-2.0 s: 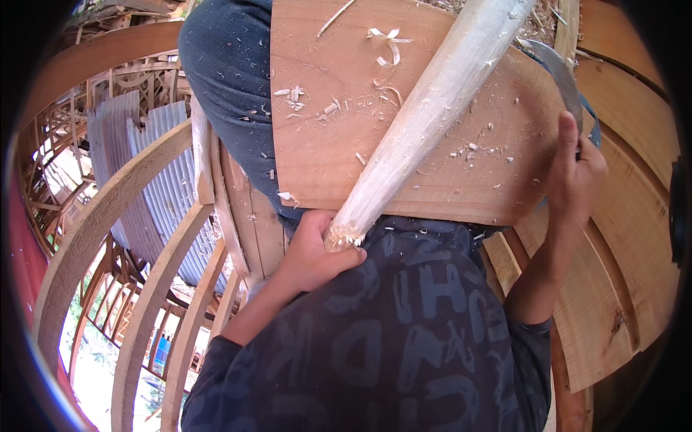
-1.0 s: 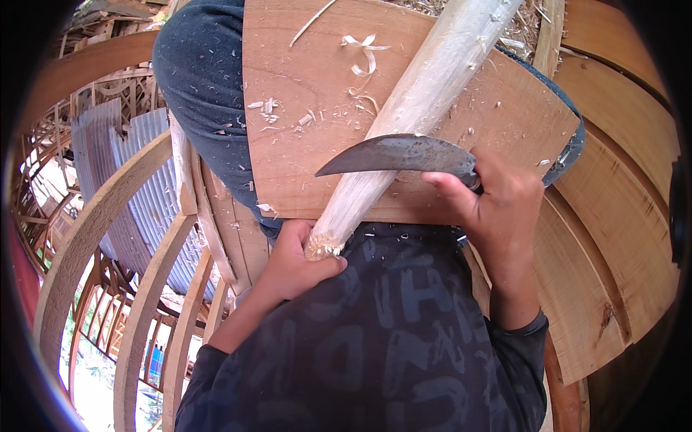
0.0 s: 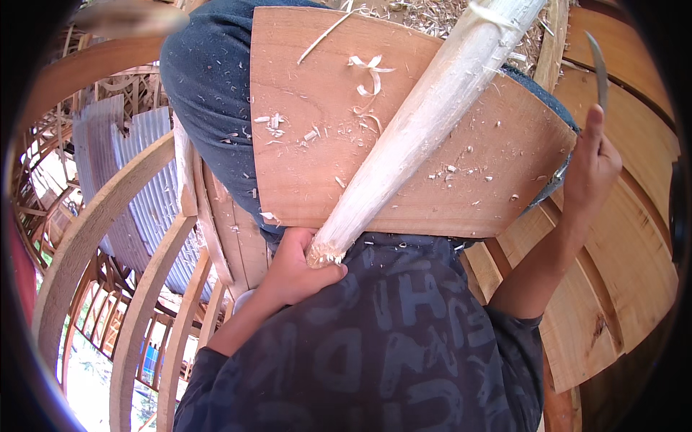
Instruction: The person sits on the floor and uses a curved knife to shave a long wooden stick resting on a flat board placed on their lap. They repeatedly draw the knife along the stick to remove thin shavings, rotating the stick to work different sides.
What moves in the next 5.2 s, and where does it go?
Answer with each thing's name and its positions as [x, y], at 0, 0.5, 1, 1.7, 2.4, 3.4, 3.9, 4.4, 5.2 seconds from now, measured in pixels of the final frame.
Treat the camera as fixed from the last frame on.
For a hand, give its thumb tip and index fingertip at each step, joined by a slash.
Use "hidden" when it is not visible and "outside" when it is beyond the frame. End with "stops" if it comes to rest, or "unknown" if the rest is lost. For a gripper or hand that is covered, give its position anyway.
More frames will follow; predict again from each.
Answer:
long pale wooden stick: [443, 95] [427, 96] [430, 95] [422, 69] [432, 35] [456, 21] [463, 20] [451, 28] [469, 37]
curved knife: [600, 81] [436, 135] [415, 167] [493, 49] [439, 106] [625, 63] [624, 63] [593, 119] [543, 165]
left hand: [340, 270]/[328, 237] [331, 274]/[331, 244] [337, 270]/[325, 241] [331, 269]/[328, 238] [331, 261]/[329, 234] [333, 265]/[334, 235] [339, 261]/[338, 231] [345, 255]/[336, 239] [372, 282]/[342, 249]
right hand: [585, 104]/[574, 148] [452, 158]/[495, 164] [422, 192]/[472, 196] [509, 76]/[537, 110] [462, 130]/[505, 156] [622, 78]/[605, 111] [622, 85]/[606, 119] [566, 140]/[549, 150] [538, 194]/[505, 202]

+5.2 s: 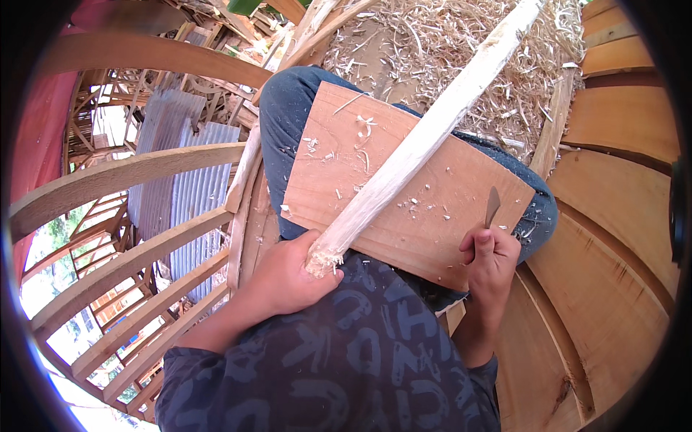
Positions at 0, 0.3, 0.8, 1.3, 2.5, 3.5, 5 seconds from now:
long pale wooden stick: [443, 117] [455, 131] [457, 139] [449, 135] [432, 128] [380, 102] [450, 19]
curved knife: [492, 210] [438, 225] [410, 224] [530, 203] [544, 167] [568, 183] [566, 190]
left hand: [340, 275]/[329, 249] [360, 288]/[355, 249] [361, 292]/[364, 255] [346, 282]/[363, 254] [327, 270]/[345, 256] [332, 247]/[334, 215] [238, 216]/[260, 163]
right hand: [480, 227]/[463, 244] [433, 239]/[449, 257] [411, 238]/[448, 260] [518, 215]/[517, 248] [539, 180]/[538, 217] [552, 177]/[550, 206] [554, 176]/[553, 203]

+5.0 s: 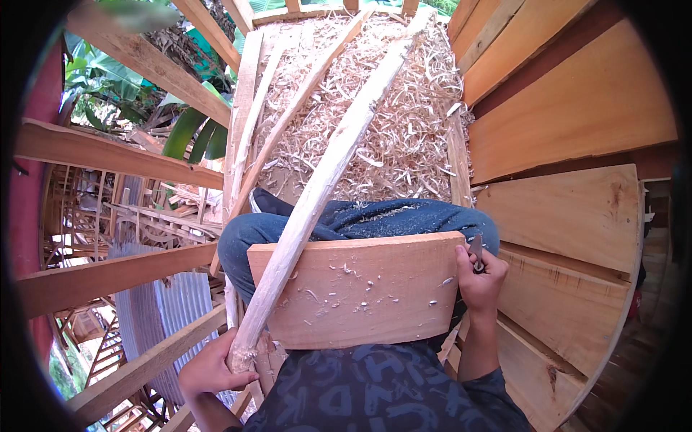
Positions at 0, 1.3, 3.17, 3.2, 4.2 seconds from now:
long pale wooden stick: [333, 162] [316, 203] [323, 182] [323, 182] [333, 182]
curved knife: [477, 251] [450, 194] [451, 187] [452, 187] [325, 282]
left hand: [258, 380]/[252, 339] [289, 346]/[269, 332] [319, 353]/[315, 342] [319, 352]/[315, 342] [313, 349]/[313, 338]
right hand: [462, 248]/[470, 266] [442, 207]/[455, 216] [444, 203]/[455, 215] [445, 202]/[455, 215] [339, 287]/[367, 283]

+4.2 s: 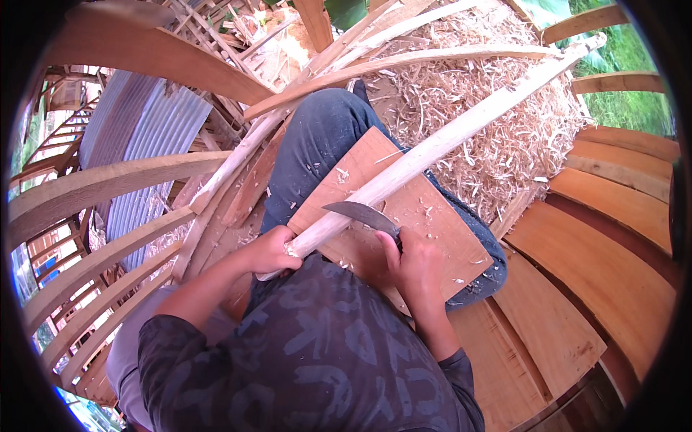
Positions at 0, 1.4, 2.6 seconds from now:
long pale wooden stick: [441, 144] [443, 134] [443, 101]
curved knife: [370, 217] [520, 217] [460, 217]
left hand: [297, 263]/[302, 252] [301, 263]/[299, 258] [287, 259]/[289, 243]
right hand: [383, 233]/[402, 246] [513, 235]/[503, 253] [452, 239]/[448, 246]

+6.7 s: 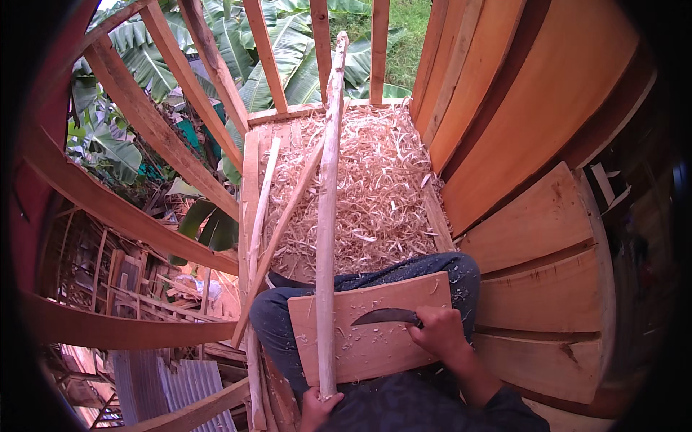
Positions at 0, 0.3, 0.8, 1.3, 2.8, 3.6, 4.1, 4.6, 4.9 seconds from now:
long pale wooden stick: [328, 205] [324, 204] [321, 232] [327, 230] [370, 213] [371, 219] [373, 222] [345, 218] [341, 223]
curved knife: [391, 315] [454, 284] [449, 303] [456, 272] [386, 225] [361, 290] [413, 196] [401, 176] [394, 258]
left hand: [341, 396]/[331, 395] [340, 396]/[330, 397] [337, 407]/[328, 405] [340, 384]/[330, 382] [354, 378]/[340, 368] [357, 378]/[339, 366] [356, 378]/[339, 368] [350, 370]/[334, 359] [348, 368]/[333, 365]
right hand: [409, 323]/[420, 319] [456, 303]/[461, 303] [458, 297]/[457, 297] [454, 275]/[457, 273] [385, 227]/[414, 231] [364, 292]/[391, 278] [414, 209]/[435, 229] [408, 198]/[421, 219] [398, 272]/[409, 280]

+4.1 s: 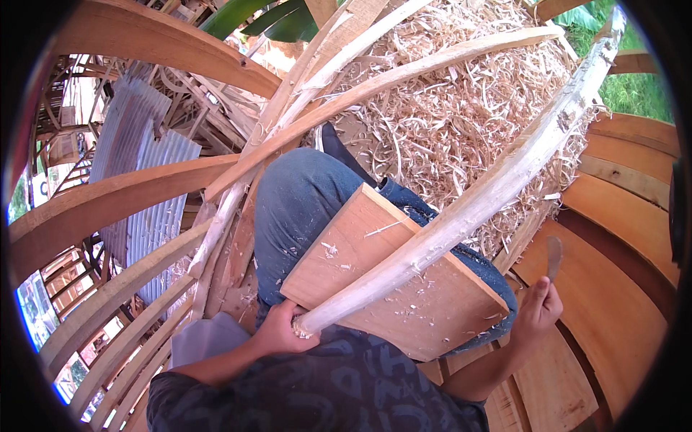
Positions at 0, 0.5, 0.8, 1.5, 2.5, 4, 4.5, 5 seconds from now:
long pale wooden stick: [489, 197] [484, 187] [473, 183] [467, 183] [480, 201] [477, 198] [468, 185] [477, 195]
curved knife: [554, 260] [575, 240] [473, 285] [392, 290] [390, 290] [565, 264] [419, 269] [515, 281]
left hand: [319, 335]/[311, 306] [320, 326]/[315, 296] [320, 323]/[308, 299] [306, 327]/[290, 308] [314, 329]/[310, 314] stops
right hand: [542, 279]/[526, 307] [552, 264]/[532, 287] [461, 301]/[457, 312] [395, 314]/[416, 321] [395, 307]/[429, 320] [540, 276]/[527, 291] [422, 289]/[456, 308] [501, 299]/[500, 318]

